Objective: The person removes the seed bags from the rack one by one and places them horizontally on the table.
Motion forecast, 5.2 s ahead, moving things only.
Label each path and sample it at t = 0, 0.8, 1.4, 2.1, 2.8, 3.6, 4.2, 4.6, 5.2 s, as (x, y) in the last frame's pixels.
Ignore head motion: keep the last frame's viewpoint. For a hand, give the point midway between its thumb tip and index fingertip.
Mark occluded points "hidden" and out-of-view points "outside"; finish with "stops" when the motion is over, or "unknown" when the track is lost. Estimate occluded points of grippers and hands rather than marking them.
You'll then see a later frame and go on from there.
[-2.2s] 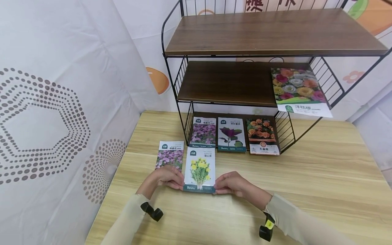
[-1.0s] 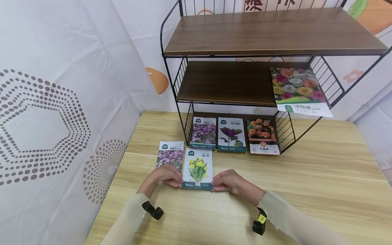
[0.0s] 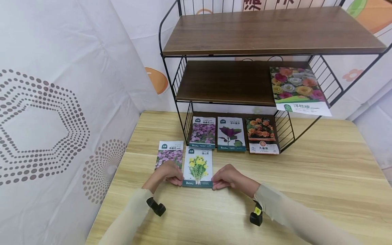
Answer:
yellow dandelion seed packet: (198, 167) (196, 167) (196, 167) (209, 181) stops
left hand: (185, 180) (184, 180) (184, 181) (188, 176) (212, 160) (238, 131) (250, 120) (259, 113) (270, 108)
right hand: (215, 182) (214, 183) (214, 183) (219, 178) (242, 161) (283, 136) (315, 122) (333, 117) (344, 109)

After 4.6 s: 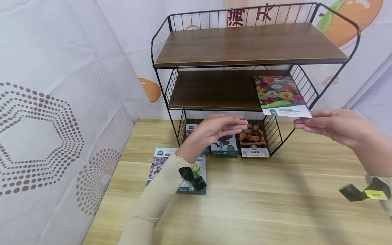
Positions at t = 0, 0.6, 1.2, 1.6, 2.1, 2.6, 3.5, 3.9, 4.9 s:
multicolored lisianthus seed packet: (280, 95) (280, 95) (280, 95) (282, 98) (280, 97) (279, 98) (267, 100) (261, 103) (252, 108)
left hand: (246, 118) (255, 113) (265, 112) (266, 112) (267, 112) (264, 115) (250, 123) (243, 125) (232, 131)
right hand: (311, 118) (321, 111) (319, 110) (318, 114) (314, 113) (312, 115) (296, 122) (289, 125) (276, 132)

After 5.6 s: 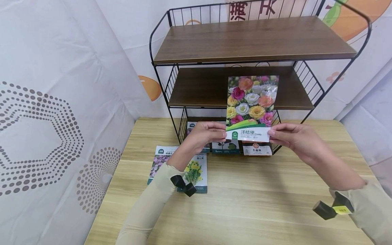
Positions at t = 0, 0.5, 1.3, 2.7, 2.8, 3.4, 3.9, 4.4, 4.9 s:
multicolored lisianthus seed packet: (251, 109) (249, 110) (244, 117) (236, 135) (235, 136) (233, 140) (232, 141) (230, 144) (228, 147)
left hand: (230, 131) (229, 133) (225, 138) (220, 155) (219, 156) (218, 158) (217, 159) (216, 161) (215, 164)
right hand: (274, 133) (271, 133) (266, 139) (257, 156) (256, 156) (253, 160) (251, 161) (249, 163) (247, 166)

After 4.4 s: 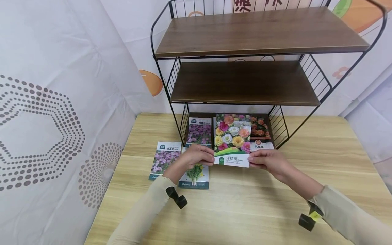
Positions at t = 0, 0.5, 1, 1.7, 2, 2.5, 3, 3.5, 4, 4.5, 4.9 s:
multicolored lisianthus seed packet: (232, 140) (230, 144) (229, 149) (227, 157) (228, 159) (227, 165) (226, 170) stops
left hand: (218, 157) (217, 161) (217, 166) (216, 173) (216, 176) (216, 181) (215, 186) (213, 189) (213, 190) (213, 189) (214, 186)
right hand: (252, 160) (249, 163) (248, 167) (247, 173) (247, 175) (247, 181) (247, 186) (246, 190) (245, 191) (245, 191) (245, 187)

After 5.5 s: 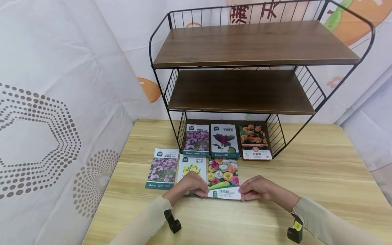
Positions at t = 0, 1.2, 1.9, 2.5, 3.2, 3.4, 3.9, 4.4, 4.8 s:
left hand: (213, 192) (212, 192) (212, 192) (212, 192) (212, 192) (212, 192) (211, 192) (212, 190) (212, 181)
right hand: (242, 193) (243, 193) (243, 194) (243, 194) (243, 194) (243, 194) (243, 193) (242, 192) (239, 185)

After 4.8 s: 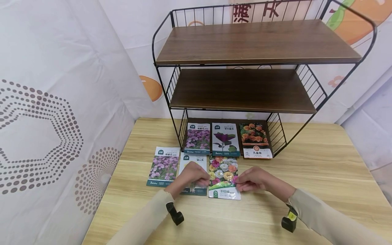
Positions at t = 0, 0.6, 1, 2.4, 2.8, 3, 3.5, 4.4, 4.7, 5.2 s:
left hand: (213, 180) (202, 159) (194, 154) (189, 154) (188, 153) (188, 153) (187, 153) (188, 153) (190, 154) (192, 154)
right hand: (240, 183) (229, 168) (223, 160) (217, 146) (216, 146) (215, 146) (215, 145) (216, 148) (216, 148) (220, 150)

